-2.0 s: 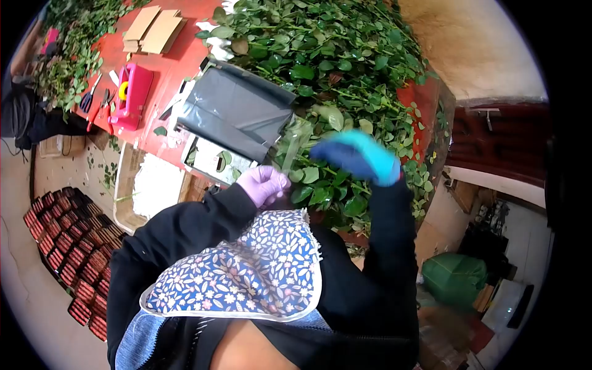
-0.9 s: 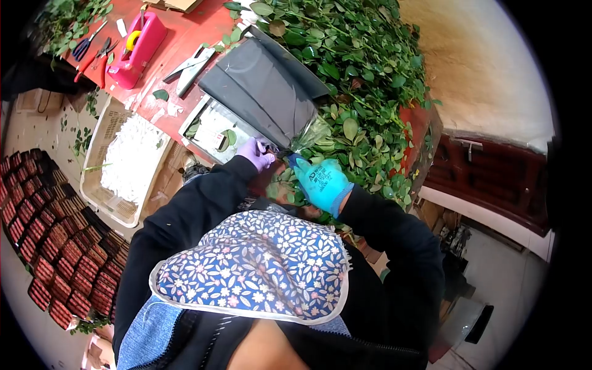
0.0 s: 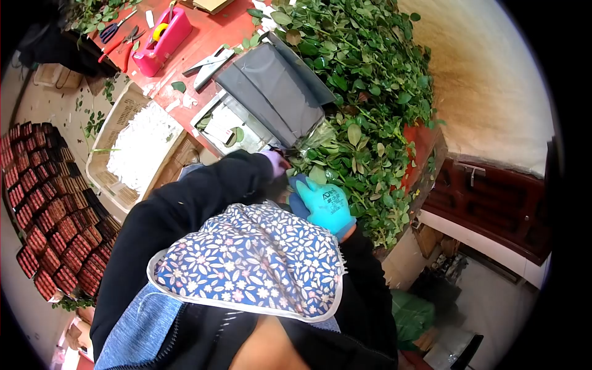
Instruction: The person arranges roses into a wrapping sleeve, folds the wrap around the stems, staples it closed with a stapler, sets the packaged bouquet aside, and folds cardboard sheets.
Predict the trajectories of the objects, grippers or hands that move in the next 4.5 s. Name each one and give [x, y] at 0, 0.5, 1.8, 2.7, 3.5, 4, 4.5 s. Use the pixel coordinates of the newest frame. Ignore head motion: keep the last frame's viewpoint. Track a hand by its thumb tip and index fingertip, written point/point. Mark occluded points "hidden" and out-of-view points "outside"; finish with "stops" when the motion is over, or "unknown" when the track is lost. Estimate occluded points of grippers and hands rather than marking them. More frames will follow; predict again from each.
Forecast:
rose bouquet in black wrap: [301, 120] [301, 120] [301, 120] [301, 120] [343, 155] [408, 218] [417, 233]
left hand: [282, 169]/[274, 167] [153, 52]/[146, 48] [240, 161]/[241, 150] [375, 177]/[392, 164] [354, 121]/[347, 108] [416, 230]/[423, 176] [284, 304]/[334, 257]
right hand: [293, 203]/[297, 182] [265, 196]/[263, 177] [310, 149]/[286, 142] [416, 207]/[426, 201] [334, 177]/[343, 169] [388, 228]/[390, 213] [295, 157]/[283, 133]

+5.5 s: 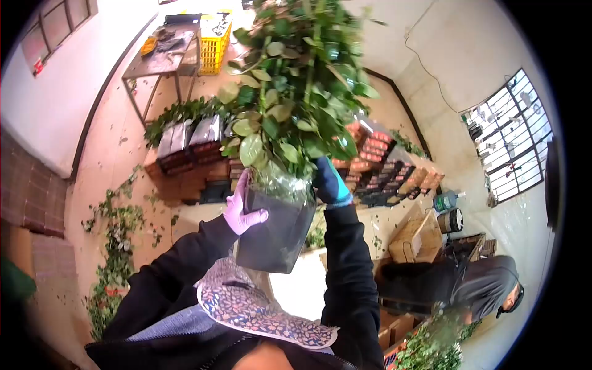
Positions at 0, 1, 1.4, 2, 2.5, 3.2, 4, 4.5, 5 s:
rose bouquet in black wrap: [282, 180] [287, 131] hidden hidden hidden hidden hidden hidden hidden
large brown cardboard sheet: hidden hidden hidden hidden outside [272, 353] outside stops
left hand: [267, 215]/[245, 169] [286, 163]/[289, 158] [273, 259]/[281, 258] [275, 272]/[278, 270] [277, 291]/[279, 289] [285, 350]/[284, 349] outside outside outside
right hand: [313, 169]/[307, 154] [291, 168]/[302, 160] [284, 344]/[279, 346] outside outside [260, 349]/[258, 350] outside outside outside

